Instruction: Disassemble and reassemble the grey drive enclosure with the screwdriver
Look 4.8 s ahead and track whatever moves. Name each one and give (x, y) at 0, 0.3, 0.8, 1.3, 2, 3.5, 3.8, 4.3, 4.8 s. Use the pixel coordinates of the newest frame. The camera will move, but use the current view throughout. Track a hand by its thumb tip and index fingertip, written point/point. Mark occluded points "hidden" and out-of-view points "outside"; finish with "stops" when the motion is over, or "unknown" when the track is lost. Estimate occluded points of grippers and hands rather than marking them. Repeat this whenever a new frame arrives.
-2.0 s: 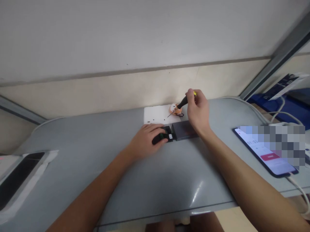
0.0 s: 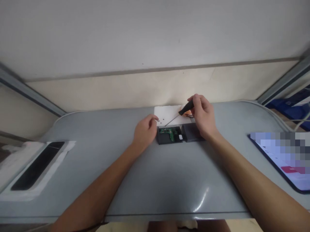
black and yellow screwdriver: (182, 111) (179, 114) (178, 115) (171, 115) (168, 113) (168, 114) (169, 116) stops
left hand: (153, 121)/(159, 121) (156, 123)/(160, 121) (159, 126)/(163, 126) (160, 127)/(164, 130) stops
right hand: (196, 94)/(189, 103) (190, 98)/(183, 105) (188, 99)/(182, 107) (174, 100)/(173, 108) (174, 90)/(170, 101) (174, 89)/(165, 99) (168, 93)/(173, 105) (172, 91)/(176, 104) (177, 89)/(168, 101)

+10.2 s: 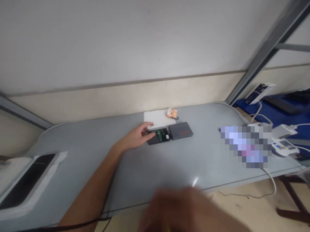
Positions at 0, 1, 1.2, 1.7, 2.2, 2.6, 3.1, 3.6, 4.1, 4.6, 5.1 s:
black and yellow screwdriver: hidden (190, 134) (188, 134) (181, 110) (168, 117) (171, 115) (172, 121) (171, 122) (170, 122) (170, 121) (167, 118)
grey drive enclosure shell: (181, 131) (170, 135) (168, 136) (170, 136) (169, 136) (165, 133) stops
left hand: (153, 134)/(154, 127) (161, 146)/(160, 126) (161, 147)/(161, 127) (166, 146)/(164, 131) (161, 136)/(161, 137) (156, 128)/(149, 139) (150, 126)/(156, 127) (151, 129)/(156, 131) (151, 130)/(156, 133) (151, 133)/(156, 135) (151, 136)/(157, 136)

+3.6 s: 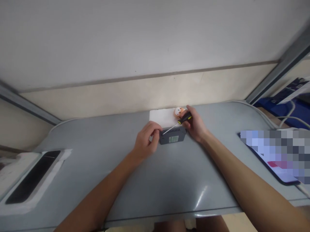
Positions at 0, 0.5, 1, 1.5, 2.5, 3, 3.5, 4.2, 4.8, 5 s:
black and yellow screwdriver: (180, 122) (179, 122) (179, 122) (175, 118) (176, 117) (187, 118) (184, 122) stops
grey drive enclosure shell: (172, 135) (172, 135) (173, 135) (172, 135) (172, 135) (163, 137) stops
left hand: (157, 130)/(162, 133) (157, 132)/(162, 135) (157, 135)/(162, 137) (157, 138)/(164, 138) (165, 138)/(169, 132) (160, 136)/(164, 133) (164, 135)/(166, 135) (164, 134)/(166, 134) (164, 137)/(167, 134) (165, 137)/(167, 134)
right hand: (187, 105)/(183, 116) (187, 105)/(182, 116) (187, 105)/(182, 115) (182, 107)/(176, 116) (185, 105)/(179, 115) (195, 103)/(194, 113) (189, 107)/(188, 116) stops

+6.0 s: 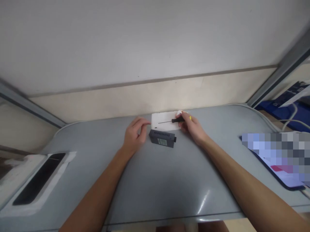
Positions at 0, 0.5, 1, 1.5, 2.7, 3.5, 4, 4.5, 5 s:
black and yellow screwdriver: (175, 121) (172, 123) (175, 121) (182, 117) (187, 116) (185, 121) (179, 124) (180, 121) (172, 123)
grey drive enclosure shell: (162, 139) (162, 139) (162, 139) (165, 139) (174, 141) (174, 138) stops
left hand: (145, 125)/(151, 126) (146, 126)/(150, 127) (145, 123)/(149, 124) (157, 133)/(158, 130) (168, 154)/(170, 135) (162, 129)/(160, 141) (155, 125)/(162, 129) (162, 133)/(159, 133) (152, 126)/(152, 129)
right hand: (182, 113)/(177, 119) (179, 115)/(174, 122) (182, 113)/(177, 120) (193, 107)/(186, 115) (199, 106)/(193, 113) (193, 107)/(190, 116) (188, 109)/(185, 119) (190, 109)/(185, 117) (177, 116)/(172, 123)

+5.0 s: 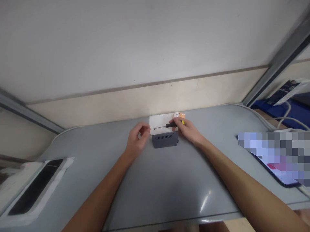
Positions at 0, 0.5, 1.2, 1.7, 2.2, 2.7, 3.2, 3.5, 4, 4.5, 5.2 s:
black and yellow screwdriver: (169, 125) (182, 121) (183, 124) (185, 125) (185, 126) (185, 124) (183, 123) (182, 124) (181, 124) (184, 125) (186, 124)
grey drive enclosure shell: (165, 140) (160, 140) (164, 140) (165, 137) (171, 135) (179, 143) (181, 144) (178, 142) (178, 143) (176, 139) (171, 135)
left hand: (149, 129)/(150, 132) (156, 138)/(160, 135) (165, 141)/(168, 134) (165, 140)/(168, 135) (168, 142)/(170, 136) (167, 144)/(169, 135) (166, 145)/(167, 133) (166, 145)/(166, 133) (166, 144)/(166, 132) (166, 143)/(166, 133) (166, 144)/(167, 135)
right hand: (174, 118)/(170, 125) (192, 109)/(188, 116) (190, 112)/(190, 118) (190, 112)/(188, 118) (191, 112)/(188, 119) (189, 112)/(187, 119) (190, 112)/(187, 118) (188, 113)/(186, 118) (188, 113)/(186, 119) (190, 113)/(188, 119) (195, 112)/(192, 118)

